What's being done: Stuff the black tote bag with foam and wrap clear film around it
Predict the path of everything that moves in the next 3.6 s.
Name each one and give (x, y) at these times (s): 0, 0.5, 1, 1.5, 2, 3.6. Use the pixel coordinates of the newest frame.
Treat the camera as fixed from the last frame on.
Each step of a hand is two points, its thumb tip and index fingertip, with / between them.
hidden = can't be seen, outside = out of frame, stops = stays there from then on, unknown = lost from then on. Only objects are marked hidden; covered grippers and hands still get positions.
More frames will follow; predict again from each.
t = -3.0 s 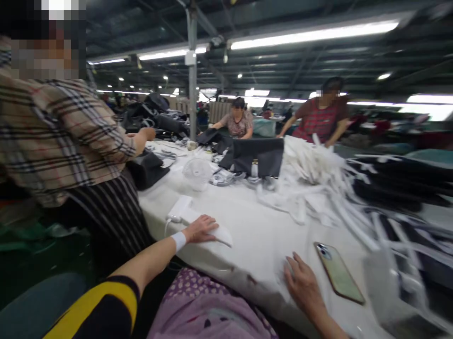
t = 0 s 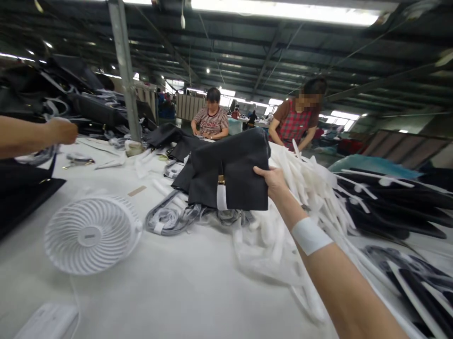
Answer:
black tote bag: (230, 174) outside hidden hidden outside outside
right hand: (252, 169)/(256, 166) outside outside outside outside (204, 275)/(211, 294)

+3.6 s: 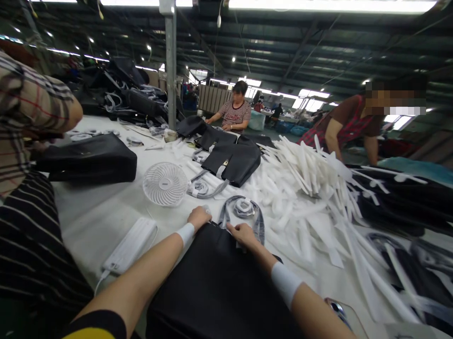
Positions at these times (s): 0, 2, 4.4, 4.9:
black tote bag: (219, 287) (231, 289) (214, 295) (229, 337)
left hand: (212, 215)/(206, 215) (239, 220)/(229, 221) unknown
right hand: (230, 224)/(234, 235) (227, 230)/(231, 239) outside/(288, 309) outside

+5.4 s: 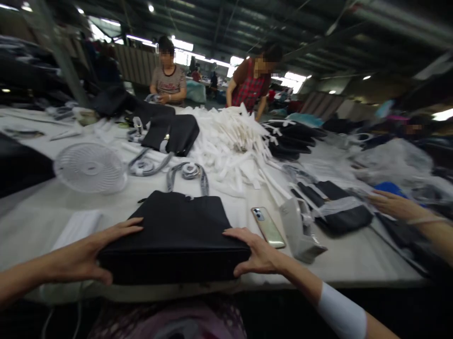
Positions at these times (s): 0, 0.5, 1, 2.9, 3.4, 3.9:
black tote bag: (177, 235) (186, 237) (188, 235) hidden (178, 205) (194, 234)
right hand: (234, 277)/(224, 234) (218, 224)/(224, 234) (217, 218)/(224, 210) unknown

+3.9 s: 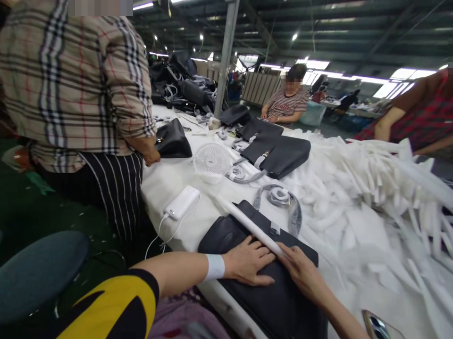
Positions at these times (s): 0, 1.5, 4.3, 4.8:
black tote bag: (262, 273) (266, 270) (266, 259) (377, 219)
left hand: (276, 283)/(278, 256) (280, 278)/(257, 253) unknown

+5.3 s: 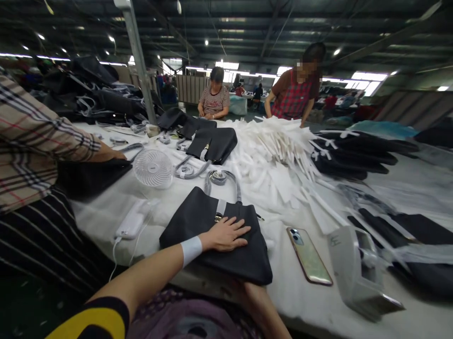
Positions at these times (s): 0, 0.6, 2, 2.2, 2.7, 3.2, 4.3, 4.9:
clear film strip: hidden (268, 253) (281, 253) stops
white foam sheet: hidden hidden hidden hidden hidden (287, 184) (290, 178) (276, 231)
left hand: (245, 245)/(249, 229) (249, 245)/(250, 228) (250, 244)/(247, 223) (243, 240)/(244, 223) (186, 215)/(179, 202) (192, 214)/(193, 202) (244, 248)/(249, 228) (247, 240)/(264, 227)

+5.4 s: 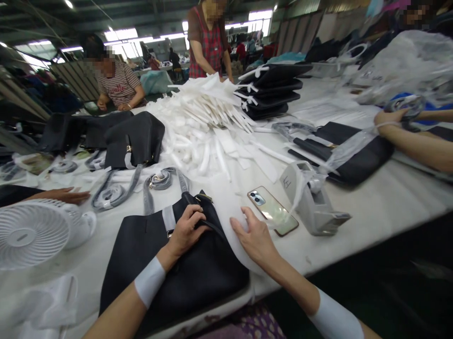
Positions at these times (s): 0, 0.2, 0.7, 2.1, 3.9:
white foam sheet: (234, 218) (232, 222) (210, 208) (221, 241) hidden
left hand: (207, 224)/(205, 222) (204, 223)/(203, 222) (204, 222)/(202, 222) (219, 222)/(220, 217) (235, 241)/(230, 219)
right hand: (237, 218)/(238, 212) (230, 216)/(236, 219) (213, 219)/(220, 226) (231, 260)/(233, 269) (262, 170)/(267, 169)

